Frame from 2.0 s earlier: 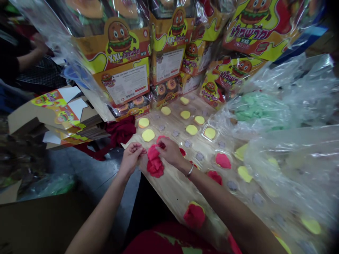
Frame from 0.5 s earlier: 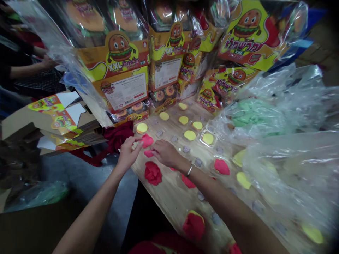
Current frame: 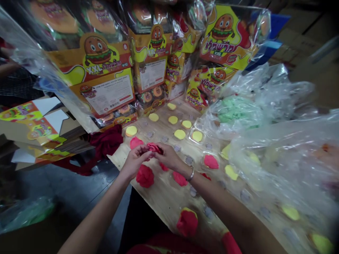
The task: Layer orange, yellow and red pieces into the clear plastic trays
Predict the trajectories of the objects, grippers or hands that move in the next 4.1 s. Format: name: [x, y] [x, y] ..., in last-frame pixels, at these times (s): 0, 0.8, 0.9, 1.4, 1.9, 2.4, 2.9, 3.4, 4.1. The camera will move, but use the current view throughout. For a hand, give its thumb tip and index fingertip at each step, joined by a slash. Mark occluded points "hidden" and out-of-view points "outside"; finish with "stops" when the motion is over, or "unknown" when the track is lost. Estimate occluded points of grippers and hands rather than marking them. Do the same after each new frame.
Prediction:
red slice: [154, 147] [180, 130] [179, 130] [178, 133] [180, 132] stops
red slice: hidden hidden hidden hidden hidden hidden [152, 152] [151, 152] [132, 145]
left hand: [152, 151]/[149, 150] [159, 151]/[154, 148] [153, 152]/[149, 149] [142, 169]/[139, 167] [142, 168]/[140, 165] [145, 164]/[140, 157] [150, 156]/[145, 149] [149, 156]/[144, 157] [129, 145]/[124, 146]
right hand: [152, 154]/[150, 151] [182, 132]/[180, 130] [182, 132]/[180, 128] [178, 133]/[181, 131] [184, 128]/[184, 126] [187, 130]/[185, 128] [156, 159]/[159, 155] [151, 150]/[156, 150] [131, 145]/[134, 141]

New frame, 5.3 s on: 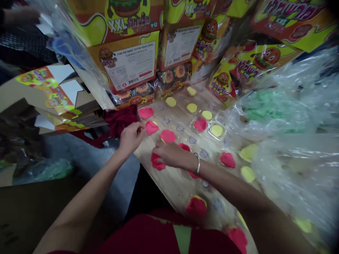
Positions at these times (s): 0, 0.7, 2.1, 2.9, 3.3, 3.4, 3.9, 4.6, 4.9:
red slice: hidden [196, 162] [240, 167] [235, 167] [231, 174] [230, 174] [234, 179] [235, 170] [230, 144]
left hand: [144, 130]/[145, 130] [174, 155]/[166, 140] [219, 160]/[205, 153] [213, 158]/[205, 151] [212, 157]/[204, 153] [215, 156]/[204, 154] [220, 155]/[207, 151] [219, 171]/[211, 151] [218, 140]/[215, 137]
right hand: [159, 156]/[158, 156] [178, 162]/[180, 151] [225, 154]/[218, 152] [212, 163]/[216, 154] [210, 167]/[207, 159] [205, 170]/[205, 162] [218, 163]/[211, 162] [219, 164]/[212, 159] [218, 141]/[217, 137]

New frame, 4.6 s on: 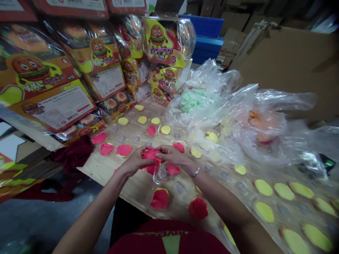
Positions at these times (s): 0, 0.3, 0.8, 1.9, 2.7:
pile of red slices: [117, 171] [117, 171] [117, 171] [117, 174] [140, 118]
red slice: [151, 155] [157, 139] [166, 126] [162, 129] hidden
left hand: [156, 161]/[152, 150] [157, 139]/[156, 138] [164, 128]/[167, 123] [124, 174]/[118, 174] [124, 126]/[121, 124]
right hand: [155, 156]/[154, 155] [162, 139]/[160, 137] [170, 127]/[168, 126] [126, 168]/[126, 164] [142, 117]/[139, 116]

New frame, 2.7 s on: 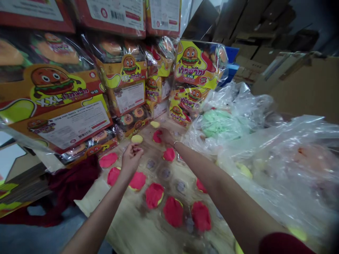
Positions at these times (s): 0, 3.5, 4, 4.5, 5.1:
bunch of red slices: hidden hidden hidden [314, 173] [228, 181]
left hand: [144, 149]/[138, 145] [296, 173]/[296, 161] [289, 174]/[294, 163] [306, 179]/[310, 167] [224, 170]/[225, 170]

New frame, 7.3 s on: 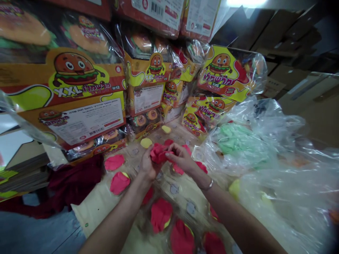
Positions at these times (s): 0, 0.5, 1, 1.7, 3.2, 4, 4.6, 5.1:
bunch of red slices: [158, 153] [115, 143] [138, 143] [151, 149] [145, 146] [145, 146] [197, 179] outside
left hand: [153, 144]/[157, 145] [116, 141]/[116, 139] [129, 135]/[136, 135] [150, 141]/[149, 141] [150, 143]/[148, 143] [151, 143]/[148, 142] [193, 169]/[204, 168] outside
right hand: [165, 154]/[168, 153] [146, 139]/[142, 138] unknown

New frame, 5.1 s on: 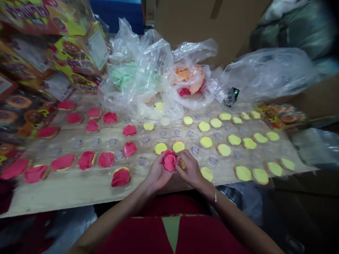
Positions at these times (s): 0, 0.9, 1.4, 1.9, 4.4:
bunch of red slices: [169, 162] [138, 98] [131, 126] [157, 143] hidden
left hand: [166, 152]/[170, 152] [138, 93]/[138, 91] [127, 120]/[134, 119] [157, 144]/[157, 140] [173, 75]/[176, 72]
right hand: [176, 164]/[176, 165] [149, 123]/[144, 122] [144, 121]/[144, 124] [159, 141]/[158, 139] unknown

